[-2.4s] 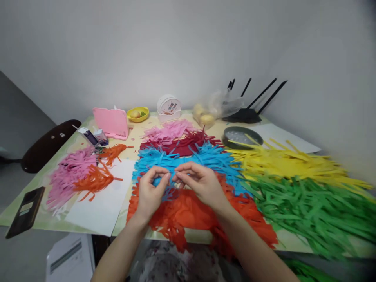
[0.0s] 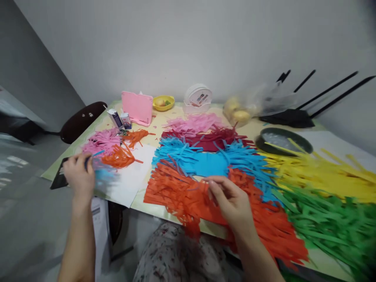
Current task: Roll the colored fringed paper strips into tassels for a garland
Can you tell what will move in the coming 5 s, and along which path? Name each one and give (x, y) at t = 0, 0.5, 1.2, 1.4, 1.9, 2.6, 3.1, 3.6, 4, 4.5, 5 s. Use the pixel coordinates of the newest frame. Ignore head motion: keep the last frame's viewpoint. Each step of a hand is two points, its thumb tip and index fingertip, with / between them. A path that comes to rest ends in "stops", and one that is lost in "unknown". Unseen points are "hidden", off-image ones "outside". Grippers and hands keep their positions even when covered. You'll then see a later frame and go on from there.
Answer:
blue fringed paper tassel: (103, 171) (106, 169) (115, 164) stops
blue fringed paper sheet: (209, 164) (209, 164) (216, 161) (216, 162) (219, 157) (147, 113) (200, 164) (215, 168) (224, 169) (223, 171) (215, 174)
left hand: (102, 158)/(103, 157) (133, 163)/(134, 161) (206, 174)/(207, 171) (210, 174)/(209, 168) (208, 156)/(210, 155) (137, 120)/(137, 118) (176, 163)/(185, 158) (184, 160)/(201, 156) (190, 164)/(203, 165) (196, 161)/(197, 158) (206, 172)/(195, 170)
right hand: (207, 181)/(201, 182) (224, 168)/(221, 170) (222, 171)/(222, 173) (221, 169)/(222, 171) (208, 172)/(202, 165) (215, 155)/(211, 149) (219, 164)/(207, 156) (256, 173)/(228, 159) (257, 171)/(244, 169) (255, 180)/(228, 153) (221, 173)/(234, 181)

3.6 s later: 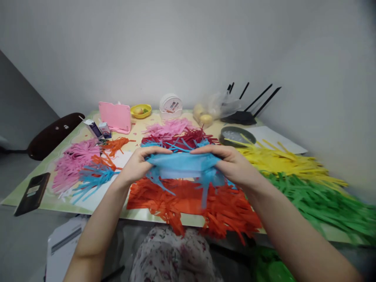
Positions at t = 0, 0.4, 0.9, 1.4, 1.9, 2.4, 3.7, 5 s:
blue fringed paper sheet: (181, 164) (185, 163) (186, 165) (182, 169) (183, 171) (183, 172) (183, 167) (179, 168)
left hand: (157, 161)/(170, 156) (159, 163)/(171, 163) (167, 161)/(167, 159) (176, 169)/(168, 169) (175, 168)/(164, 169) (175, 170)/(160, 173) (161, 171)/(164, 177) (166, 165)/(163, 170)
right hand: (210, 164)/(190, 156) (211, 162)/(201, 162) (208, 169)/(190, 151) (187, 168)/(198, 173) (189, 170)/(205, 171) (189, 173)/(205, 173) (206, 174)/(205, 180) (194, 167)/(191, 171)

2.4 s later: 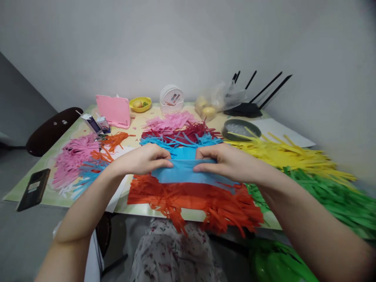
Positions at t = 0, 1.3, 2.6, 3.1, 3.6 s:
left hand: (175, 166)/(159, 169) (160, 167)/(163, 174) (165, 161)/(162, 166) (167, 165)/(166, 167) (167, 163)/(174, 163)
right hand: (189, 169)/(206, 169) (207, 170)/(207, 177) (195, 164)/(192, 167) (191, 165)/(192, 166) (190, 164)/(187, 164)

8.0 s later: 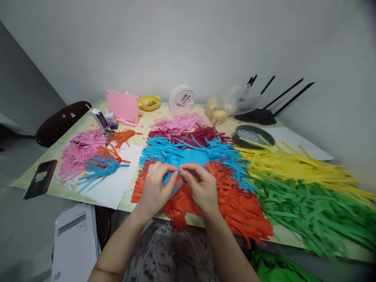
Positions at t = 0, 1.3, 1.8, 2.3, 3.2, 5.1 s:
blue fringed paper sheet: (170, 179) (170, 178) (163, 180) (101, 137) (118, 135) (118, 135)
dark red fringed paper sheet: hidden hidden hidden hidden (196, 139) (134, 94)
left hand: (176, 172)/(178, 176) (179, 177)/(179, 174) (167, 175)/(166, 178) (125, 125)/(122, 123) (187, 146)/(190, 149) (121, 77)/(122, 79)
right hand: (180, 171)/(178, 172) (182, 172)/(183, 177) (180, 168)/(181, 177) (199, 155)/(196, 156) (201, 145)/(200, 146) (191, 132)/(191, 129)

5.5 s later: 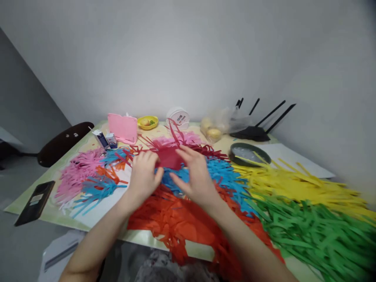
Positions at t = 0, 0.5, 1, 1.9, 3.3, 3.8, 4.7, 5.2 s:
dark red fringed paper sheet: (169, 157) (177, 186) (184, 190) (183, 195) (184, 190) (184, 188) (183, 189) (183, 195)
left hand: (157, 166)/(159, 165) (156, 185)/(165, 184) (156, 190)/(169, 190) (157, 212)/(177, 205) (175, 193)/(176, 183) (173, 187)/(175, 187) (175, 190)/(177, 188) (171, 197)/(176, 202)
right hand: (177, 168)/(176, 153) (205, 192)/(183, 182) (218, 193)/(199, 197) (192, 195)/(200, 200) (196, 191)/(191, 184) (197, 190)/(192, 189) (192, 191)/(188, 188) (197, 196)/(191, 198)

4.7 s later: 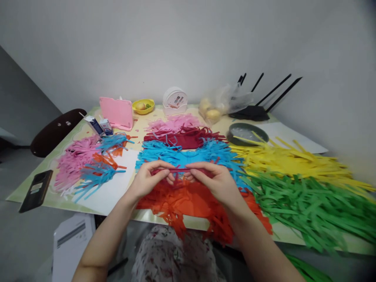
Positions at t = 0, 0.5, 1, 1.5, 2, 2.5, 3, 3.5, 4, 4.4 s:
dark red fringed paper sheet: (180, 170) (180, 176) (179, 176) (170, 169) (183, 160) (160, 157) (155, 162) (158, 167) (157, 186) (164, 198)
left hand: (172, 171)/(174, 170) (168, 178)/(173, 183) (167, 173)/(171, 174) (165, 165)/(171, 165) (178, 144)/(178, 144) (156, 137)/(155, 141) (152, 143)/(152, 145) (162, 154)/(163, 156) (168, 178)/(169, 180) (169, 183)/(173, 184)
right hand: (189, 171)/(185, 169) (194, 175)/(188, 178) (187, 181)/(178, 169) (173, 172)/(170, 171) (184, 147)/(181, 143) (231, 132)/(233, 130) unknown

